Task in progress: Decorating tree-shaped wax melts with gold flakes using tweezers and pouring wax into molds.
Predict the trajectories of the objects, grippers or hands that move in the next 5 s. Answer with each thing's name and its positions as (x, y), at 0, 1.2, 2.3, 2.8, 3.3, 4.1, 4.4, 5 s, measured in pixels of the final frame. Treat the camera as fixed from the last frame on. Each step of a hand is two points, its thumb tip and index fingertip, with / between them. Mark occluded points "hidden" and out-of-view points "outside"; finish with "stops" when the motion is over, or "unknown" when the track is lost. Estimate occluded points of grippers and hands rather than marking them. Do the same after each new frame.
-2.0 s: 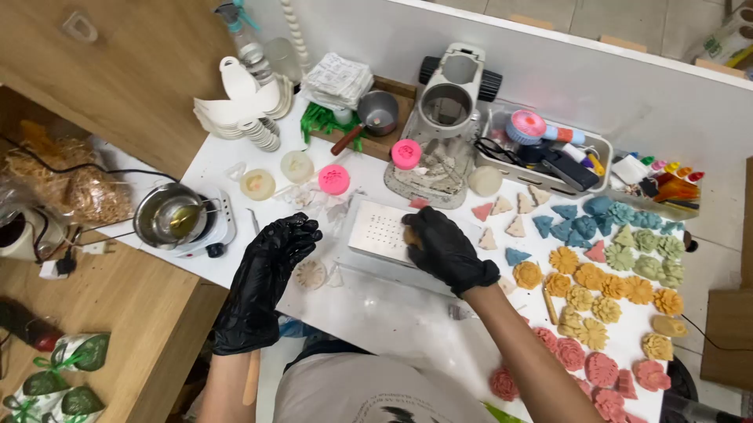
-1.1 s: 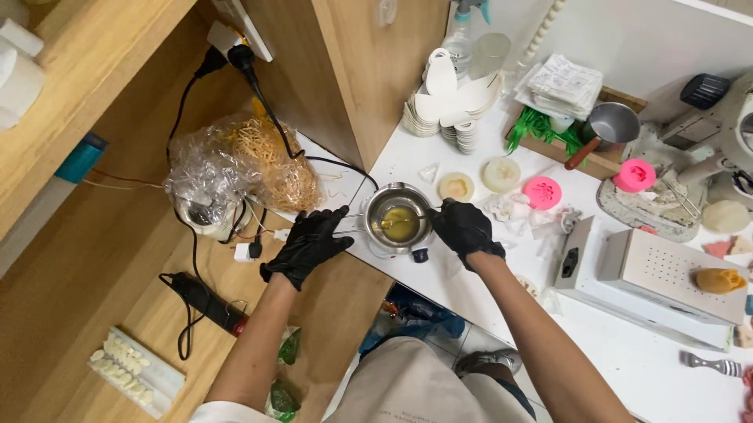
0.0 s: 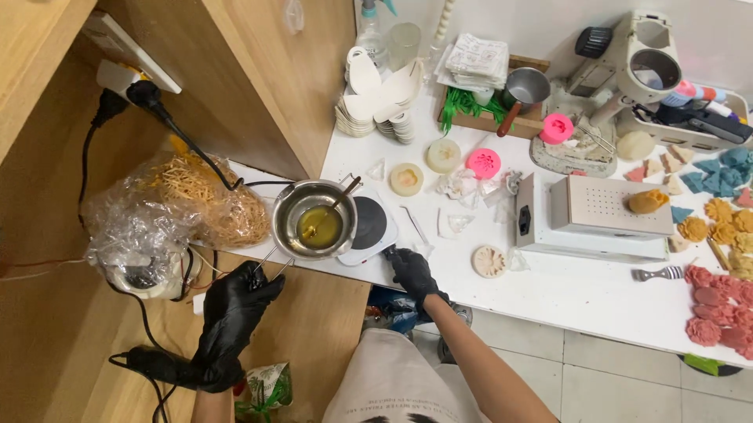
steel melting pot with wire handle: (314, 219) (339, 222) (562, 162) (602, 157) stops
long gold spoon: (334, 204) (334, 204) (334, 204) (546, 176) (585, 156) (603, 149) (610, 149) (623, 150)
left hand: (281, 281)/(262, 296) (301, 283)/(282, 298) (508, 209)/(483, 208) (553, 209)/(526, 209) (551, 207)/(527, 205) (544, 202)/(525, 199) (542, 202)/(527, 198) (545, 202)/(533, 197)
right hand: (388, 255)/(390, 257) (514, 285)/(519, 264) (656, 173)/(656, 158) (627, 165)/(623, 174) (674, 148)/(666, 141) (660, 153)/(657, 140) (661, 151)/(661, 140) (662, 152)/(665, 141)

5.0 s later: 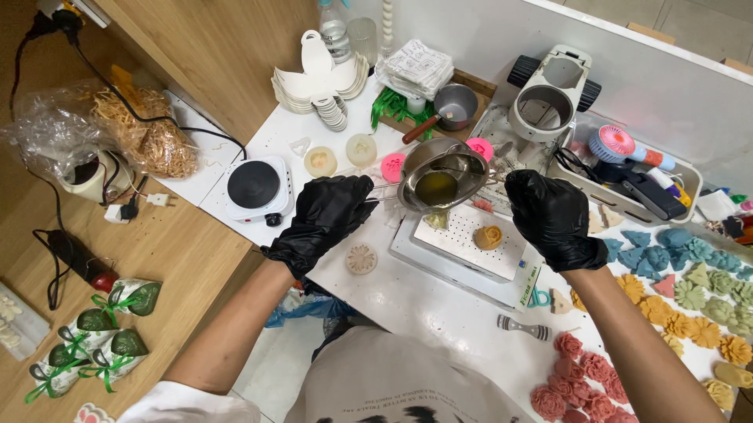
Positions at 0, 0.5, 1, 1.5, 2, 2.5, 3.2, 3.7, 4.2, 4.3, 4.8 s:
steel melting pot with wire handle: (442, 175) (443, 174) (438, 168) (416, 159) (283, 173) (247, 182) (241, 172) stops
long gold spoon: (480, 181) (482, 181) (472, 173) (460, 169) (351, 158) (278, 177) (247, 185) stops
clear tree-shaped mold: (437, 219) (437, 219) (437, 219) (437, 219) (437, 219) (437, 219) (437, 219) (441, 224) (477, 178) (500, 149) (550, 85)
left hand: (370, 204)/(360, 196) (371, 204)/(361, 195) (375, 202)/(358, 193) (364, 202)/(338, 202) (245, 219)/(234, 217) (218, 224)/(210, 221) (210, 217)/(199, 203) (159, 214)/(121, 193) (194, 219)/(155, 196) (201, 219)/(163, 195) (233, 204)/(198, 180)
right hand: (512, 193)/(512, 181) (514, 195)/(512, 183) (510, 187)/(513, 180) (506, 172)/(504, 172) (397, 147)/(390, 149) (308, 181)/(305, 178) (339, 224)/(346, 203) (441, 245)/(446, 205) (472, 196)/(478, 161) (494, 168)/(502, 128) (539, 114)/(546, 67)

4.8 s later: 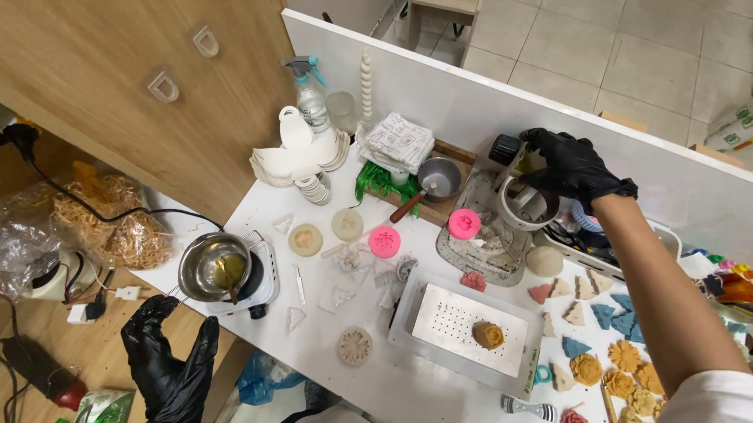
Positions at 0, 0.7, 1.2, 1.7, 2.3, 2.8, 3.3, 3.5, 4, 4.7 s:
steel melting pot with wire handle: (215, 268) (215, 268) (215, 268) (215, 268) (215, 268) (245, 259) (277, 261) (338, 267) (441, 274) (459, 271)
long gold spoon: (227, 280) (227, 280) (227, 280) (227, 280) (227, 280) (240, 284) (289, 283) (345, 296) (464, 306) (495, 305)
clear tree-shaped mold: (341, 298) (341, 298) (341, 293) (373, 296) (443, 316) stops
left hand: (213, 323)/(172, 305) (207, 308)/(168, 289) (97, 382)/(55, 366) (146, 352)/(128, 330) (185, 291)/(149, 254) (206, 308)/(198, 313) (220, 317)/(220, 316) (269, 309)/(247, 312) (363, 308)/(351, 295) (381, 304)/(376, 288)
right hand: (524, 185)/(525, 139) (538, 209)/(558, 162) (331, 314)/(336, 282) (372, 309)/(374, 279) (440, 312)/(433, 262) (265, 308)/(291, 301) (313, 307)/(326, 311) (379, 318)/(387, 321) (489, 325)/(490, 301) (520, 325)/(520, 308)

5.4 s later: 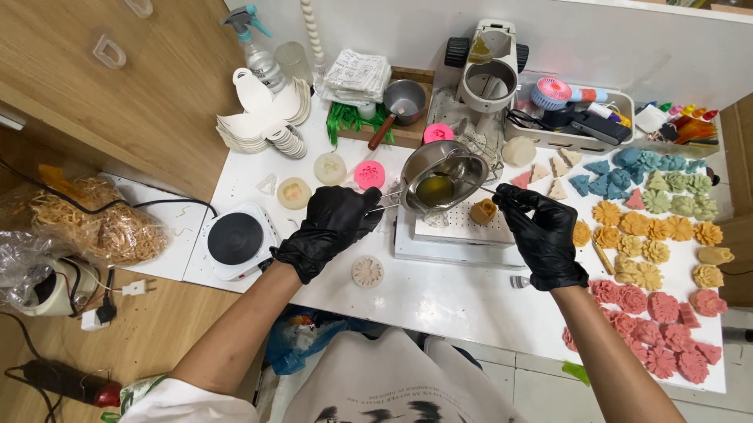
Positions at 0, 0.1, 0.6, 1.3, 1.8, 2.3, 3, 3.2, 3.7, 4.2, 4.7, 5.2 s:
steel melting pot with wire handle: (444, 176) (444, 177) (444, 178) (442, 176) (406, 159) (250, 215) (231, 228) (235, 225) (221, 230) stops
long gold spoon: (478, 187) (478, 187) (478, 188) (478, 188) (447, 171) (273, 213) (242, 225) stops
tan cylindrical mold: (482, 211) (482, 211) (482, 211) (482, 211) (482, 211) (482, 211) (482, 211) (482, 211) (482, 211) (480, 217) (531, 205) (555, 201)
clear tree-shaped mold: (303, 265) (303, 265) (303, 265) (303, 265) (303, 265) (303, 265) (305, 257) (310, 254) (488, 250) (446, 235) (491, 233) (500, 209)
left hand: (376, 216)/(369, 203) (375, 216)/(369, 202) (373, 215)/(369, 204) (376, 215)/(368, 205) (353, 208)/(334, 209) (215, 276)/(210, 286) (209, 284)/(201, 297) (217, 284)/(200, 273) (226, 253)/(198, 232) (454, 260)/(439, 219) (500, 254)/(491, 224) (507, 235)/(502, 208)
right hand: (502, 203)/(502, 189) (502, 205)/(502, 191) (503, 207)/(502, 194) (502, 207)/(502, 193) (497, 185)/(494, 172) (317, 204)/(309, 191) (299, 272)/(317, 251) (306, 270)/(316, 250) (492, 267)/(505, 235) (479, 234)/(468, 196) (520, 217)/(524, 195) (555, 211)/(553, 194)

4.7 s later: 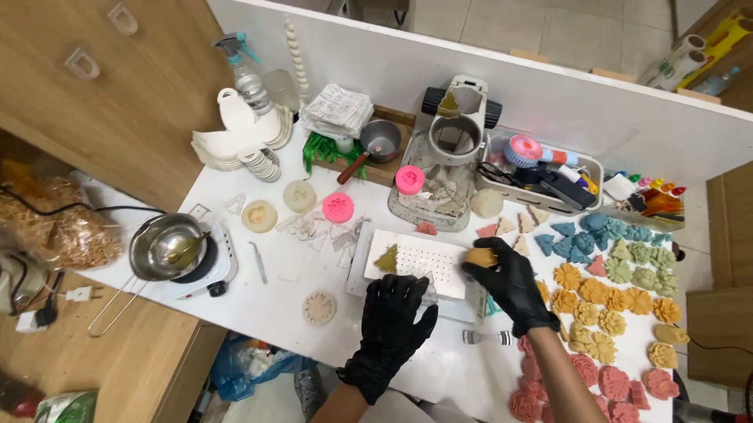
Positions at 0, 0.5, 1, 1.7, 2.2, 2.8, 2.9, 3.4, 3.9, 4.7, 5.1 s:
steel melting pot with wire handle: (168, 247) (168, 247) (168, 247) (186, 238) (295, 214) (418, 215) (419, 215) (426, 219) (423, 222) (429, 228) (434, 232)
long gold spoon: (189, 246) (189, 246) (189, 246) (189, 246) (189, 246) (450, 224) (454, 227) (449, 228) (444, 230) (452, 231) (458, 234)
tan cylindrical mold: (479, 258) (516, 253) hidden hidden (503, 258) stops
clear tree-shaped mold: (426, 286) (442, 261) (424, 271) stops
left hand: (431, 308)/(425, 276) (444, 288)/(441, 260) (246, 310)/(220, 295) (157, 292)/(158, 291) (235, 262)/(222, 272) (349, 251)/(337, 244) (353, 250)/(342, 241) (360, 248)/(349, 240) (355, 249)/(345, 242) (357, 259)/(355, 250) (362, 258)/(360, 254)
right hand: (464, 270)/(472, 248) (514, 263)/(514, 245) (453, 283)/(454, 238) (467, 278)/(465, 236) (386, 254)/(405, 258) (487, 243)/(486, 247) (499, 248)/(502, 244) (480, 249)/(487, 247) (479, 252)/(484, 247) (487, 258)/(490, 253) (493, 265)/(498, 261)

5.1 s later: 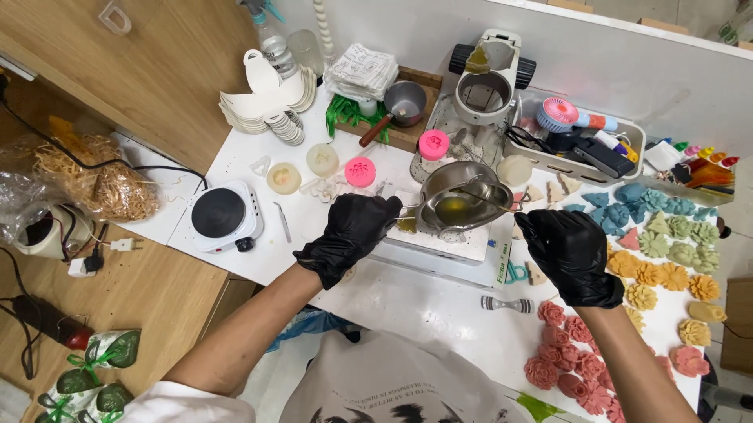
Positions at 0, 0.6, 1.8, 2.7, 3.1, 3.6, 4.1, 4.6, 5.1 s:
steel melting pot with wire handle: (464, 196) (465, 201) (467, 203) (467, 201) (467, 197) (467, 193) (306, 172) (193, 220) (192, 213)
long gold spoon: (488, 201) (496, 212) (503, 219) (506, 222) (501, 218) (499, 211) (399, 181) (229, 215) (203, 206)
left hand: (391, 218)/(389, 214) (388, 221)/(389, 219) (385, 225)/(390, 223) (388, 221)/(390, 219) (394, 219)/(394, 214) (398, 220)/(395, 212) (273, 225)/(250, 230) (189, 264)/(178, 275) (168, 259)/(150, 239)
right hand: (524, 227)/(530, 224) (525, 232)/(529, 228) (525, 237)/(534, 237) (526, 244)/(530, 239) (523, 243)/(531, 243) (529, 239)/(532, 237) (446, 196)/(438, 215) (245, 225)/(253, 234) (267, 193)/(275, 195)

